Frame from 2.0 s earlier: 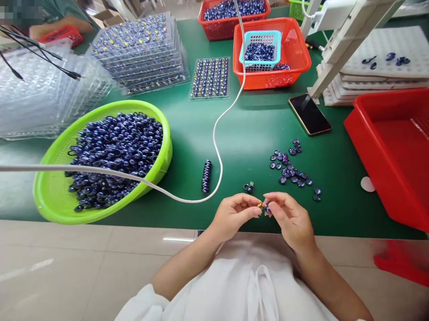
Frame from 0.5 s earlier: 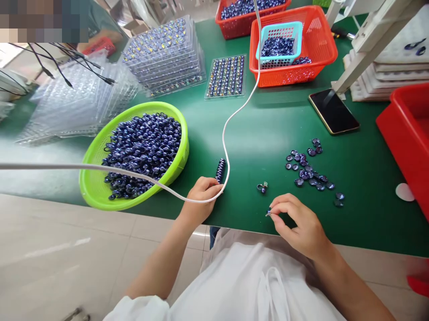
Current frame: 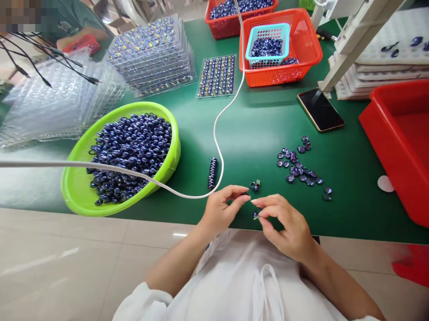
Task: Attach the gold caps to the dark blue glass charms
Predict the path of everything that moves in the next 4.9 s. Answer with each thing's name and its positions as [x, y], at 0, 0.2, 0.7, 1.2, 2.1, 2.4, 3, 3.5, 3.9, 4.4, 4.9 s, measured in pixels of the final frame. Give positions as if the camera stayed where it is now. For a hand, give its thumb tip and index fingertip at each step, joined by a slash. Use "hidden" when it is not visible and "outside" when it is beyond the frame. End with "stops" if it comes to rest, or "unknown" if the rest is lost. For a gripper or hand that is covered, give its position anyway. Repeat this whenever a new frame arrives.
dark blue charm with loop and gold insert: [256, 215] [260, 212] [265, 205] [264, 212] [262, 202] [259, 203] [265, 204] [261, 210] [264, 212] [269, 209] [268, 208]
dark blue oval shell: [228, 189] [237, 193] [263, 203] hidden hidden hidden hidden hidden hidden hidden hidden
left hand: [245, 196]/[247, 192] [259, 201]/[264, 193] [266, 208]/[270, 200] [265, 212]/[271, 204] [262, 199]/[262, 197] [261, 201]/[261, 199] [266, 207]/[271, 201] [265, 202]/[266, 204] [267, 202]/[268, 200] [267, 207]/[273, 200] [265, 208]/[273, 201]
right hand: [265, 216]/[262, 218] [267, 215]/[263, 217] [272, 204]/[272, 209] [267, 205]/[268, 210] [274, 202]/[270, 202] [273, 205]/[270, 205] [269, 203]/[271, 206] [275, 213]/[262, 210] [275, 215]/[265, 214] [277, 209]/[268, 203] [277, 210]/[267, 203]

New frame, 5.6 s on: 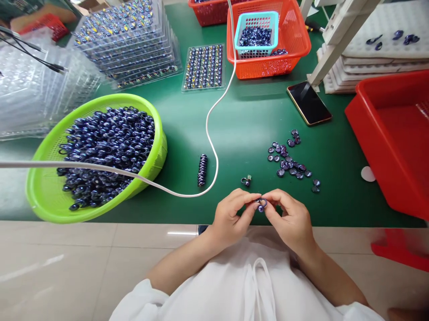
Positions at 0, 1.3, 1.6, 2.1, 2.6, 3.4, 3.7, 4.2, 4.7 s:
dark blue charm with loop and gold insert: [261, 205] [256, 195] [259, 198] [258, 198] [255, 197] [264, 200] [263, 204] [260, 209] [257, 200]
left hand: [256, 205]/[265, 198] [257, 194]/[260, 188] [256, 198]/[261, 192] [257, 197]/[260, 191] [256, 197]/[259, 187] [256, 204]/[269, 191] [257, 206]/[267, 198] [254, 208]/[265, 202] [254, 200]/[257, 193]
right hand: [265, 202]/[262, 203] [270, 199]/[264, 196] [266, 196]/[262, 192] [267, 198]/[266, 194] [262, 199]/[260, 196] [266, 200]/[264, 197] [263, 203]/[261, 198] [260, 205]/[256, 198] [259, 198]/[253, 190]

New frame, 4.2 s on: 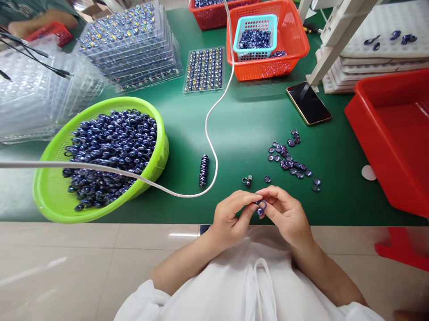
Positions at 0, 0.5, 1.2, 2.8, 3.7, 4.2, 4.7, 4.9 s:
dark blue charm with loop and gold insert: [261, 208] [258, 199] [260, 205] [98, 165] hidden hidden hidden hidden
dark blue charm with loop and gold insert: [247, 181] [247, 181] [247, 181] [249, 177] [260, 199] [260, 198] [261, 198] [256, 197]
left hand: [255, 207]/[266, 201] [254, 199]/[258, 192] [258, 200]/[256, 202] [107, 167]/[89, 153] [258, 202]/[260, 194] [261, 203]/[261, 198] [262, 199]/[257, 194] [259, 199]/[253, 193]
right hand: [260, 204]/[257, 197] [260, 197]/[254, 189] [263, 203]/[260, 195] [246, 186]/[243, 182] [267, 197]/[261, 197] [263, 208]/[254, 198] [266, 202]/[262, 196] [263, 201]/[260, 198]

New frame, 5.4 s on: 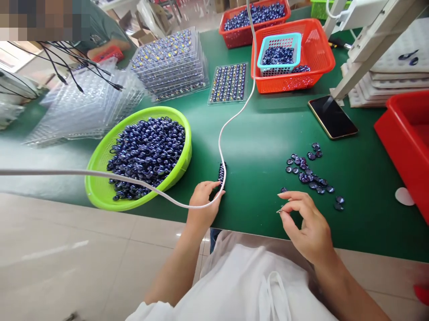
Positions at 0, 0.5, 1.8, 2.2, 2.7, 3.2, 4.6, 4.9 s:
dark blue charm with loop and gold insert: [280, 211] [271, 216] [276, 215] [278, 213] [276, 216] [270, 211] [276, 212] [275, 217]
dark blue oval shell: [220, 185] [236, 193] [274, 211] [276, 210] [274, 209] [268, 204] hidden hidden
left hand: [222, 190]/[222, 184] [234, 194]/[236, 191] [275, 216]/[276, 207] [279, 217]/[277, 206] [275, 216]/[276, 207] [271, 205]/[268, 202] [277, 216]/[283, 207] [279, 213]/[280, 211]
right hand: [285, 212]/[284, 215] [276, 217]/[274, 220] [285, 217]/[283, 220] [281, 210]/[281, 216] [276, 210]/[279, 215] [278, 208]/[275, 207] [284, 213]/[283, 218] [283, 212]/[279, 212]

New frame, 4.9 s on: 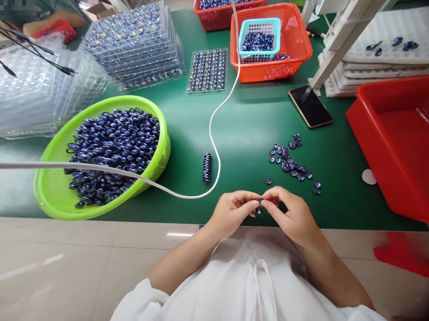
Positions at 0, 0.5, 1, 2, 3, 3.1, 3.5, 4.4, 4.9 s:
dark blue charm with loop and gold insert: [259, 207] [257, 205] [258, 204] [261, 204] [250, 197] [250, 196] [251, 191] [260, 199] [258, 203]
dark blue round cap: [269, 180] [269, 180] [269, 180] [269, 180] [269, 180] [268, 181] [259, 195] [259, 194] [258, 198]
left hand: [262, 203]/[263, 200] [259, 198]/[260, 196] [261, 201]/[262, 196] [257, 202]/[263, 196] [254, 195]/[254, 193] [253, 193]/[253, 191] [251, 190]/[252, 185] [254, 201]/[262, 192] [254, 202]/[264, 194]
right hand: [267, 202]/[263, 202] [267, 212]/[257, 210] [267, 203]/[259, 200] [265, 201]/[261, 201] [272, 190]/[268, 184] [270, 187]/[267, 179] [264, 197]/[257, 192] [262, 197]/[260, 195] [260, 202]/[255, 196]

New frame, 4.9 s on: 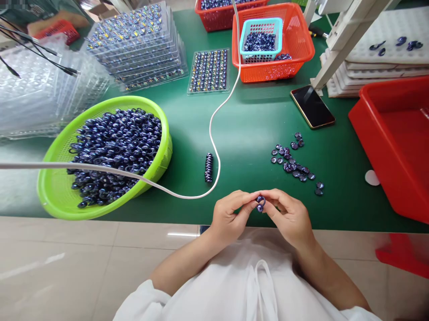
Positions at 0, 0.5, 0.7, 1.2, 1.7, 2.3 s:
left hand: [257, 203]/[266, 195] [259, 206]/[268, 194] [259, 207]/[267, 199] [255, 208]/[264, 203] [260, 208]/[262, 197] [260, 203]/[258, 206]

